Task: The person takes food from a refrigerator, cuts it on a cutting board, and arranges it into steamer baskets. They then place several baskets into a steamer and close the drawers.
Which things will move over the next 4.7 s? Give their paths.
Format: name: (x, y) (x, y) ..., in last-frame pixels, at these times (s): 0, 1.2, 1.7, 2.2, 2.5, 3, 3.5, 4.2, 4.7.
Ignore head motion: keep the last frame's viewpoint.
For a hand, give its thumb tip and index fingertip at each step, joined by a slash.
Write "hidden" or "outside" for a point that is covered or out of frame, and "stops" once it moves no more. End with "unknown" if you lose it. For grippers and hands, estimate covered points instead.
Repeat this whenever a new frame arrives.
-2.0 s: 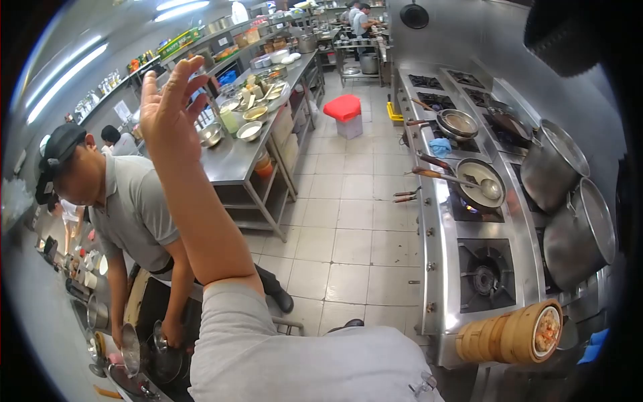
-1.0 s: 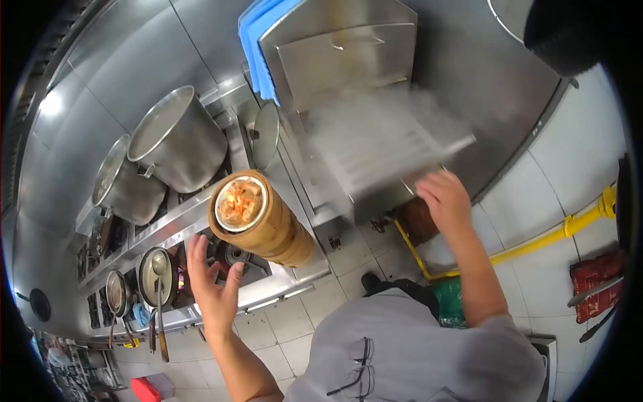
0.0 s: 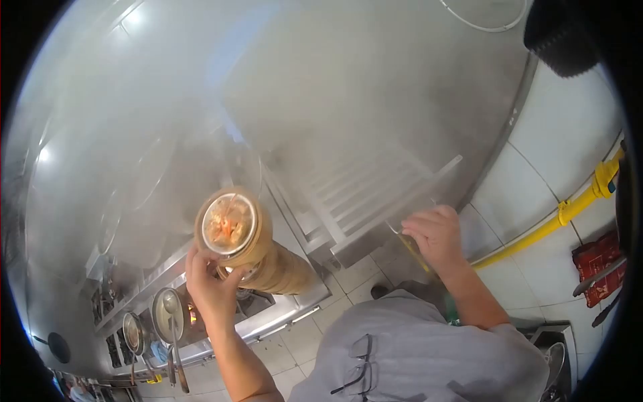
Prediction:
bamboo basket with a dish of meat: (231, 225) (325, 158) stops
steel steamer drawer: (372, 201) (322, 267) (322, 267) (322, 267) (322, 267) (322, 267) (322, 267) (322, 267) (352, 189)
left hand: (247, 264)/(221, 253) (228, 326)/(203, 328) (253, 383)/(239, 385) (270, 397)/(267, 400) (276, 395)/(264, 391) (283, 390)/(273, 387) (283, 385)/(273, 381) (259, 319)/(213, 309) (263, 282)/(232, 273)
right hand: (406, 230)/(409, 223) (372, 281)/(375, 271) (320, 343)/(304, 342) (311, 358)/(301, 360) (306, 365)/(300, 367) (305, 369)/(298, 369) (303, 368)/(297, 368) (306, 332)/(302, 333) (393, 226)/(394, 209)

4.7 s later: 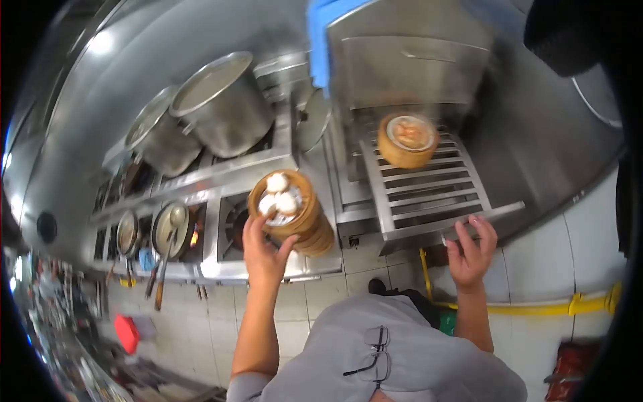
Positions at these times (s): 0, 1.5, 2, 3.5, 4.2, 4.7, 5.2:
bamboo basket of dumplings: (281, 200) (384, 119) stops
dark bamboo basket of dumplings: hidden (332, 186) (292, 207) (449, 153) (449, 153) (451, 153) (446, 138)
bamboo basket of dumplings: hidden hidden hidden (299, 216) (356, 174) (402, 164) (402, 160)
steel steamer drawer: (427, 186) (439, 185) (431, 184) (429, 192) (437, 193) (436, 206) (436, 206)
left hand: (294, 237)/(266, 216) (323, 163)/(319, 163) (271, 221)/(277, 228) (314, 245)/(294, 233) (350, 207)/(338, 187) (400, 195)/(389, 169) (407, 187)/(389, 149)
right hand: (448, 239)/(457, 224) (451, 246)/(452, 242) (449, 243)/(452, 239) (449, 242)/(452, 240) (455, 247)/(459, 238) (479, 179)/(491, 174) (452, 167)/(461, 156)

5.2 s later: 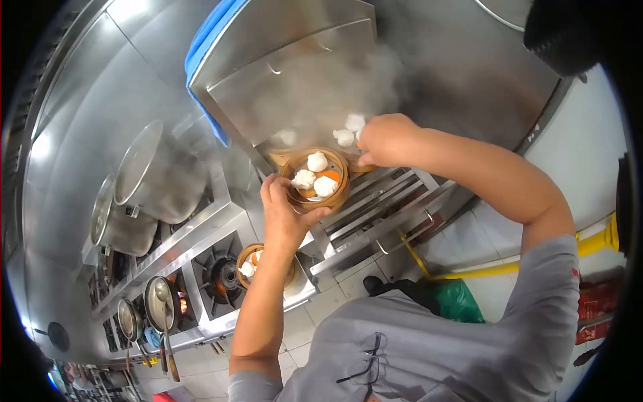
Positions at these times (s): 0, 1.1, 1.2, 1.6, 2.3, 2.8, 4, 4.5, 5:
bamboo basket of dumplings: (314, 180) (313, 180) (313, 177) (311, 163) stops
bamboo basket of dumplings: (253, 264) (253, 264) (253, 264) (253, 264) (258, 267) (295, 236) (329, 227) (339, 219) (393, 187)
white dumpling: hidden hidden hidden (258, 258) (258, 258) (258, 258) (338, 209) (399, 170) (399, 170)
left hand: (325, 207)/(293, 178) (325, 211)/(292, 183) (323, 207)/(289, 187) (306, 207)/(272, 196) (244, 280)/(249, 286) (262, 246)/(265, 263) (305, 239)/(297, 209) (312, 233)/(303, 219) (339, 218)/(347, 206)
right hand: (366, 166)/(375, 149) (335, 182)/(324, 141) (361, 184)/(351, 143) (413, 246)/(417, 226) (393, 254)/(421, 225) (396, 233)/(403, 209) (350, 217)/(334, 203) (398, 240)/(405, 223) (454, 190)/(455, 170)

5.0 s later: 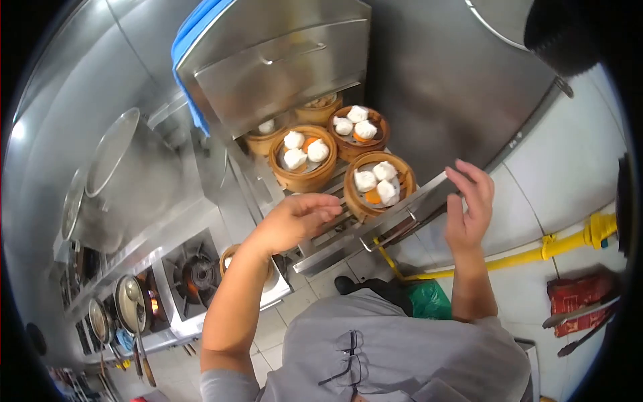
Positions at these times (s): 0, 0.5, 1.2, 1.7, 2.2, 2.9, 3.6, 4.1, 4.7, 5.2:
bamboo basket of dumplings: (234, 262) (240, 266) (227, 251) (322, 217) stops
white dumpling: (365, 181) (365, 181) (365, 181) (365, 181) (365, 181) (370, 176) (350, 161) (369, 175) hidden hidden
white dumpling: (385, 171) (385, 171) (385, 171) (385, 171) (388, 168) hidden hidden hidden (401, 165) (399, 167)
white dumpling: (387, 192) (387, 192) (387, 192) (387, 192) (387, 192) (391, 190) (405, 185) (418, 173) (418, 173) (430, 175)
left hand: (329, 214)/(336, 203) (222, 279)/(225, 281) (196, 261)/(203, 266) (288, 228)/(289, 236) (294, 210)/(278, 201) (362, 185)/(371, 163) (352, 171)/(351, 149) (363, 180)/(372, 156) (375, 183)/(391, 175) (395, 192)/(417, 181)
right hand: (449, 189)/(450, 171) (390, 231)/(389, 225) (425, 151)/(421, 139) (374, 111)/(385, 121) (402, 167)/(407, 157) (396, 190)/(394, 177) (399, 199)/(383, 188) (387, 182)/(387, 173) (417, 171)/(423, 167) (439, 147)/(443, 153)

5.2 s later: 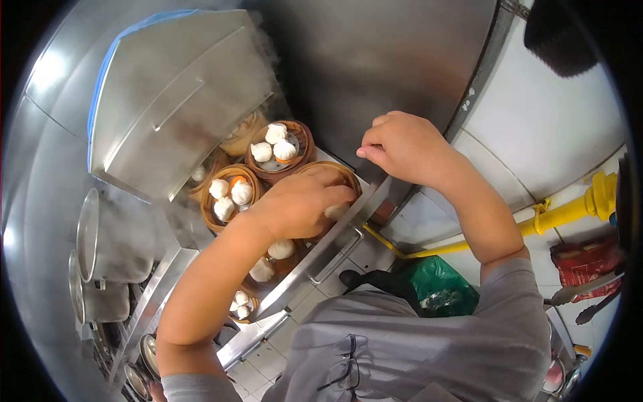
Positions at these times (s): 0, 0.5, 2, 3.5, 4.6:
bamboo basket of dumplings: (242, 305) (242, 305) (242, 305) (236, 311) (227, 317)
steel steamer drawer: (316, 246) (316, 246) (307, 252) (200, 207) (184, 310)
steel steamer drawer: hidden hidden hidden (239, 219) (298, 244)
white dumpling: (328, 183) (329, 183) (311, 192) hidden hidden
white dumpling: (337, 210) (327, 210) (313, 214) hidden hidden
left hand: (326, 217)/(348, 198) (315, 226)/(313, 206) (235, 320)/(226, 319) (264, 315)/(249, 315) (244, 331)/(234, 328)
right hand: (364, 148)/(374, 150) (348, 183)/(330, 172) (327, 280)/(339, 254) (228, 195)/(225, 155) (340, 279)/(336, 278)

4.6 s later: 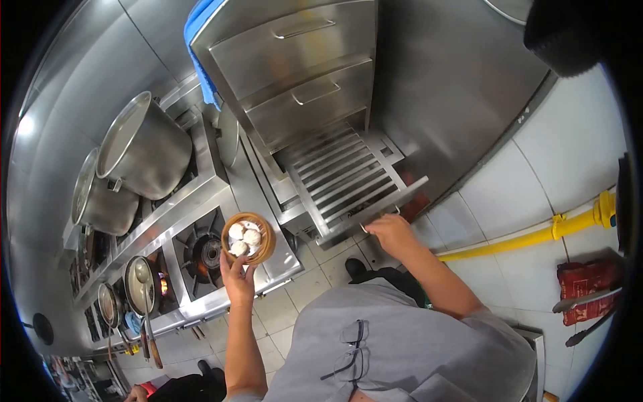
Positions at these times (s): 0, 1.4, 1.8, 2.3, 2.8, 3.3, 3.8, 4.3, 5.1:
steel steamer drawer: (347, 183) (312, 149) hidden hidden hidden (323, 137) stops
left hand: (254, 264)/(246, 257) (284, 343)/(275, 344) (305, 393)/(299, 394) outside outside outside (147, 376)/(148, 374) (263, 319)/(258, 302) (236, 306)/(234, 288)
right hand: (374, 229)/(370, 228) (314, 149)/(312, 146) (245, 205)/(235, 187) outside outside outside (256, 359)/(257, 349) unknown

